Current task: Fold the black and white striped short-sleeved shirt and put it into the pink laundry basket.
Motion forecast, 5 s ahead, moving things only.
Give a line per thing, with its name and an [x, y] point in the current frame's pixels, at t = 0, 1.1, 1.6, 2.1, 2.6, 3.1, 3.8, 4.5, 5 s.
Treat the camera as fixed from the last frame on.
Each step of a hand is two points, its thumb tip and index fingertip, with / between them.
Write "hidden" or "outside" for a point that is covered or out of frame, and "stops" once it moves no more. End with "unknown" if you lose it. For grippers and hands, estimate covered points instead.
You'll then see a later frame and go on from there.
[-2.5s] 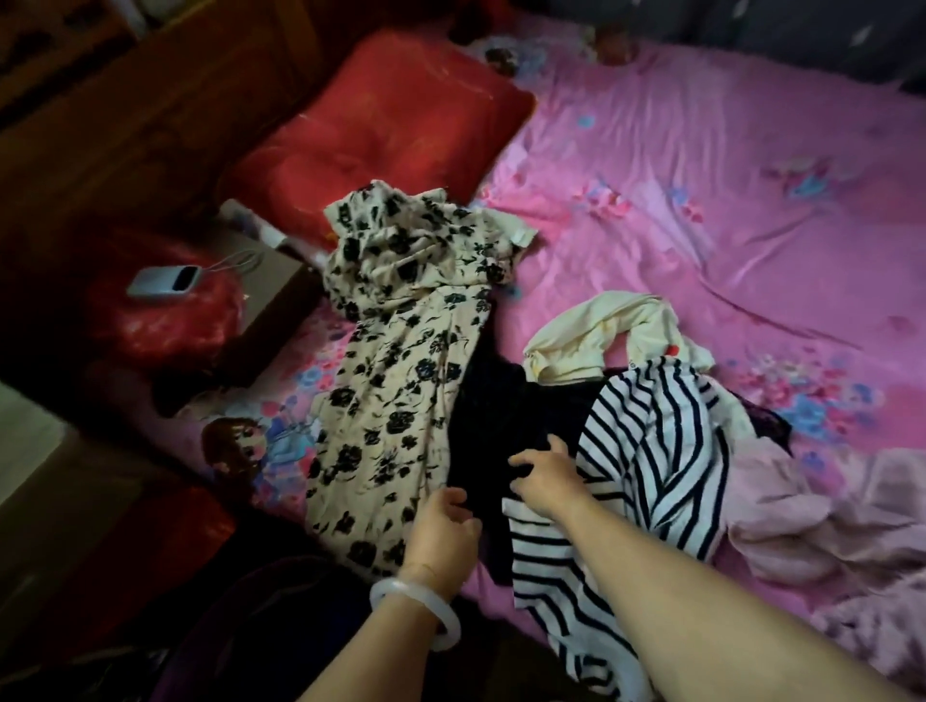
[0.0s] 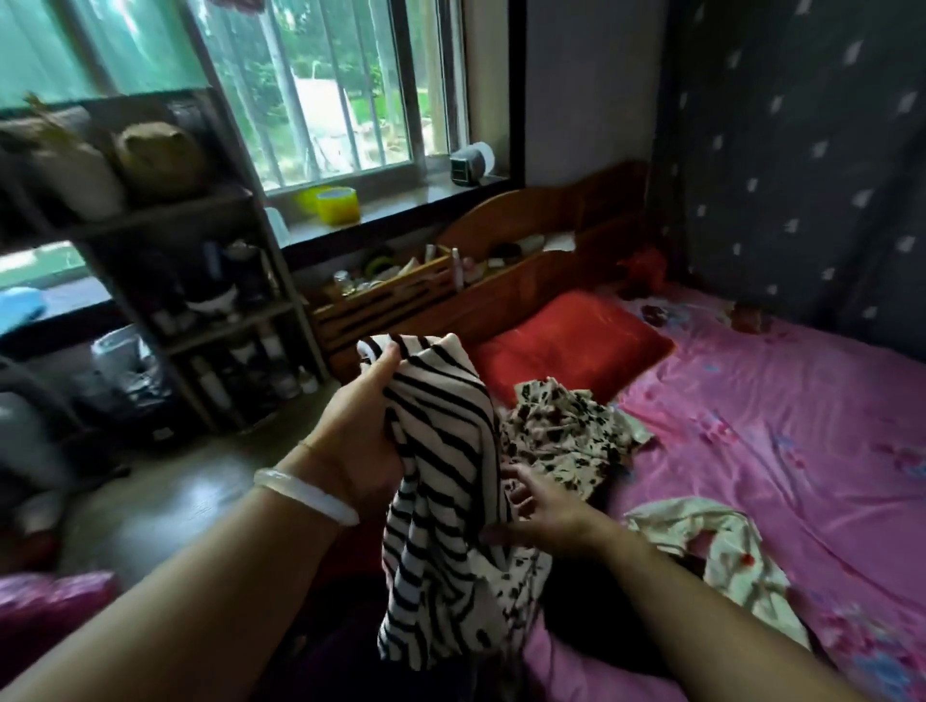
black and white striped shirt: [441, 492] [448, 539] [498, 509] [418, 614] [424, 552] [462, 538] [395, 663] [415, 574] [399, 585]
left hand: [404, 346]/[439, 366] [434, 518]/[402, 495] [400, 527]/[397, 538] [420, 472]/[419, 442] [418, 610]/[411, 577] [333, 527]/[359, 525] [420, 567]/[434, 542] [318, 532]/[304, 537] [419, 490]/[420, 502]
right hand: [482, 530]/[490, 480] [430, 350]/[431, 367] [562, 328]/[559, 356] [417, 495]/[415, 494] [365, 413]/[339, 441] [503, 376]/[479, 393] [415, 588]/[366, 491] [485, 480]/[486, 479] [392, 473]/[386, 491]

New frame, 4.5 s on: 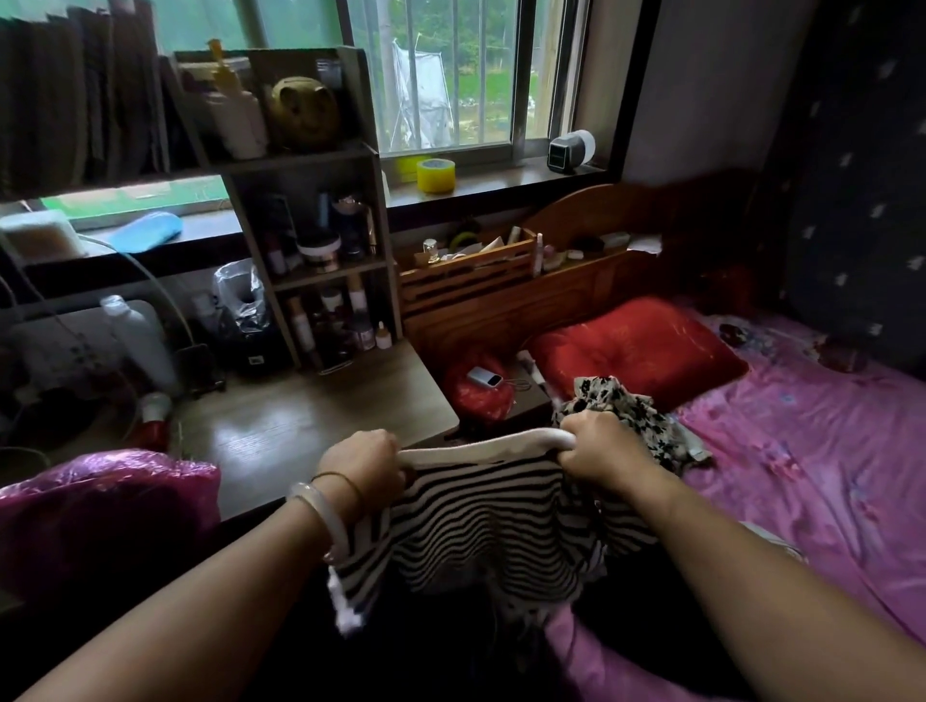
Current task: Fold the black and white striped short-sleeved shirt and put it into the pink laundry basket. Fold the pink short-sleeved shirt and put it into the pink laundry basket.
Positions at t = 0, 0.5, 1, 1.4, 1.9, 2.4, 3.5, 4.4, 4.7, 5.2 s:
black and white striped shirt: [485, 521] [472, 526] [466, 519] [458, 516] [477, 520] [448, 551] [422, 590] [406, 624] [419, 622] [419, 622]
left hand: [409, 463]/[395, 465] [515, 441]/[503, 457] [435, 441]/[485, 410] [375, 420]/[431, 434] [422, 481]/[404, 503] [369, 514]/[403, 476] [359, 541]/[351, 544] [336, 575]/[344, 560] [349, 585]/[357, 578] [554, 579]/[568, 571]
right hand: [565, 450]/[567, 450] [483, 426]/[473, 440] [497, 511]/[491, 476] [484, 424]/[451, 440] [501, 458]/[493, 455] [503, 518]/[476, 482] [451, 533]/[452, 491] [456, 596]/[447, 557] [476, 621]/[475, 599] [632, 626]/[632, 602]

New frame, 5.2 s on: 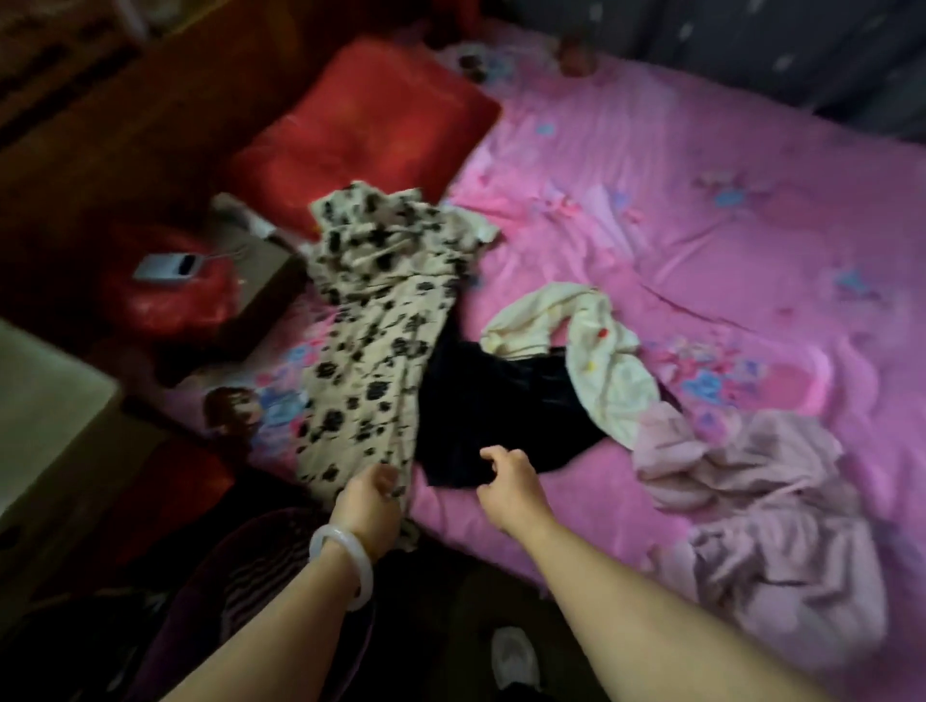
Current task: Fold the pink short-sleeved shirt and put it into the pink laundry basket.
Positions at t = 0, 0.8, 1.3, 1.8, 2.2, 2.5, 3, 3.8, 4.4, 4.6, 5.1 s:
pink short-sleeved shirt: [767, 528] [846, 503] [856, 328] outside hidden hidden hidden hidden hidden hidden hidden
left hand: [387, 499]/[401, 474] [657, 468]/[663, 441] [680, 422]/[693, 416] outside/[706, 20] [454, 376]/[440, 356] outside unknown
right hand: [490, 484]/[481, 453] [688, 494]/[678, 464] [744, 343]/[712, 336] [671, 386]/[640, 369] [471, 333]/[396, 261] [268, 332]/[207, 260] [256, 333]/[251, 195] [43, 241]/outside unknown

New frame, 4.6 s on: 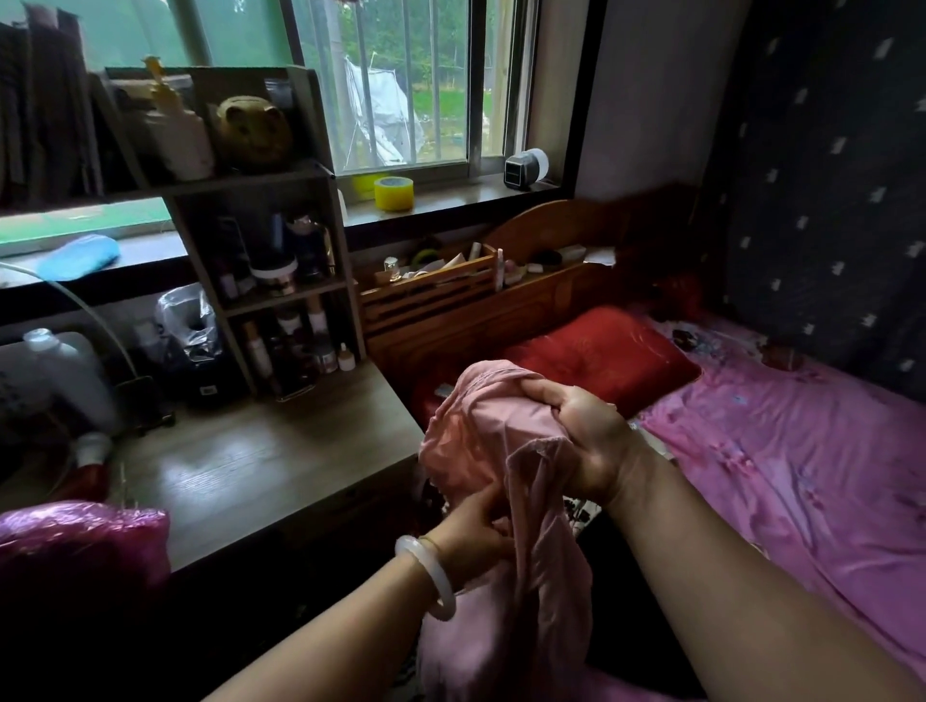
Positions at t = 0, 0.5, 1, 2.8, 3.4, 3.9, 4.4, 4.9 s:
pink short-sleeved shirt: [521, 514] [525, 557] [469, 565] [469, 593] [458, 586] [434, 443] [404, 456] [383, 496]
left hand: [533, 542]/[538, 509] [453, 502]/[445, 490] [433, 464]/[450, 428] [493, 509]/[505, 509] [436, 462]/[436, 452] [458, 483]/[440, 473] [383, 484]/[337, 496] [302, 540]/[336, 514]
right hand: [512, 384]/[469, 400] [590, 427]/[574, 436] [551, 444]/[528, 440] [530, 414]/[537, 388] [506, 508]/[501, 504] [454, 408]/[469, 414] [469, 445]/[451, 460] [432, 486]/[438, 493]

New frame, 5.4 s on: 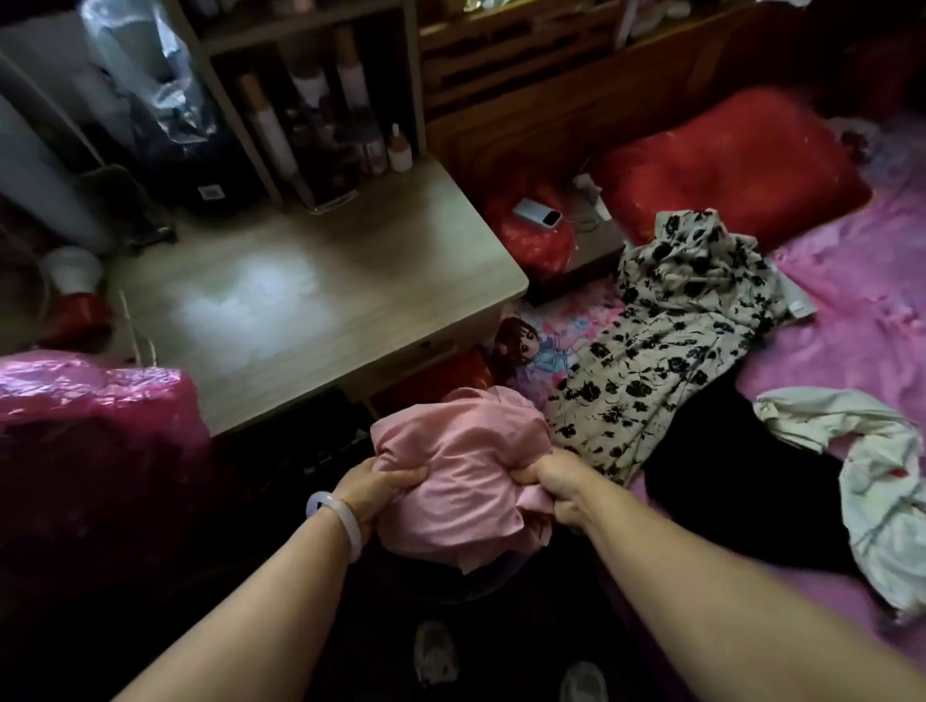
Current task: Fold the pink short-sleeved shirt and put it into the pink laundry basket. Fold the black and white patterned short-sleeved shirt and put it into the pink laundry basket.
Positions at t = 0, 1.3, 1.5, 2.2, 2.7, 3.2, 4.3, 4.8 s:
pink short-sleeved shirt: [463, 478] [534, 478] [534, 478] hidden hidden hidden hidden hidden
black and white floral patterned shirt: [668, 340] [674, 335] [703, 326] outside outside outside [840, 529] [750, 463]
left hand: [435, 473]/[417, 460] [563, 419]/[561, 408] [588, 378]/[586, 373] [839, 348]/[843, 361] outside outside outside [867, 502]/[843, 449]
right hand: [512, 485]/[502, 462] [612, 390]/[614, 394] [653, 388]/[655, 376] outside/[822, 367] outside outside outside outside/[900, 215]

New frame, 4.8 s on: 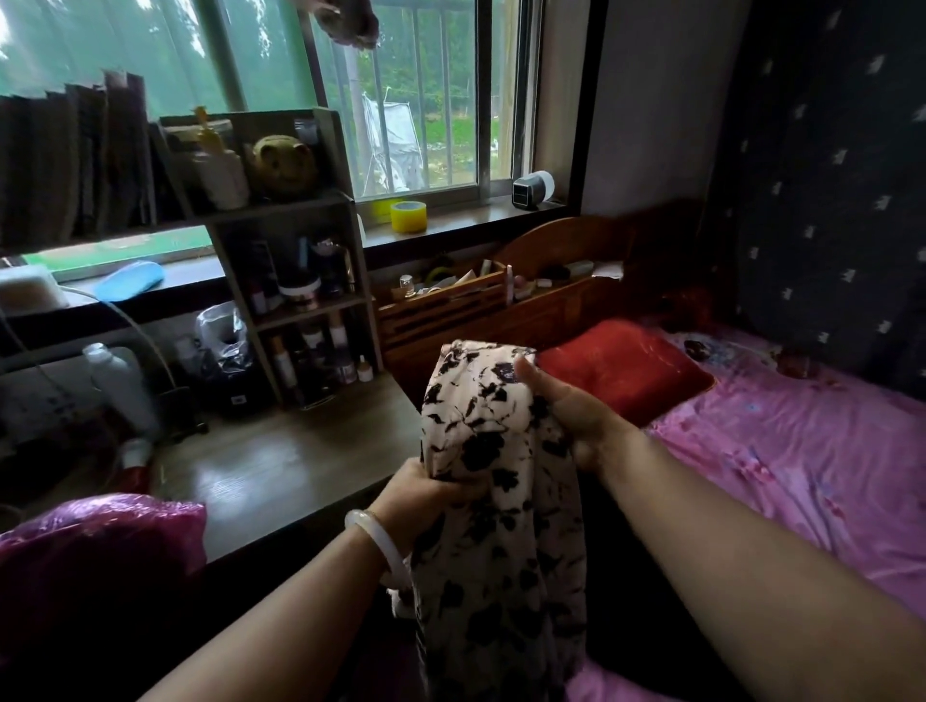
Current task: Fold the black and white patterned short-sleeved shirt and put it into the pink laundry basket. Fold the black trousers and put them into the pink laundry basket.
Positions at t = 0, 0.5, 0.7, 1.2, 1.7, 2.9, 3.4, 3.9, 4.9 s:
black and white floral patterned shirt: [499, 514] [475, 563] [457, 571] [481, 492] [452, 478] [415, 655] outside outside hidden
black trousers: [644, 608] [644, 608] [644, 608] [644, 608] [644, 608] [644, 608] [644, 608] [644, 608] [597, 465]
left hand: [484, 495]/[484, 479] [473, 429]/[481, 450] [463, 418]/[481, 450] [429, 474]/[445, 503] [378, 435]/[415, 438] [344, 560]/[357, 566] unknown
right hand: [497, 368]/[479, 395] [493, 524]/[478, 401] [462, 506]/[444, 391] [497, 429]/[497, 421] [484, 436]/[470, 445] [417, 565]/[402, 577] [450, 609]/[462, 593] [582, 606]/[576, 595] [614, 453]/[617, 440]

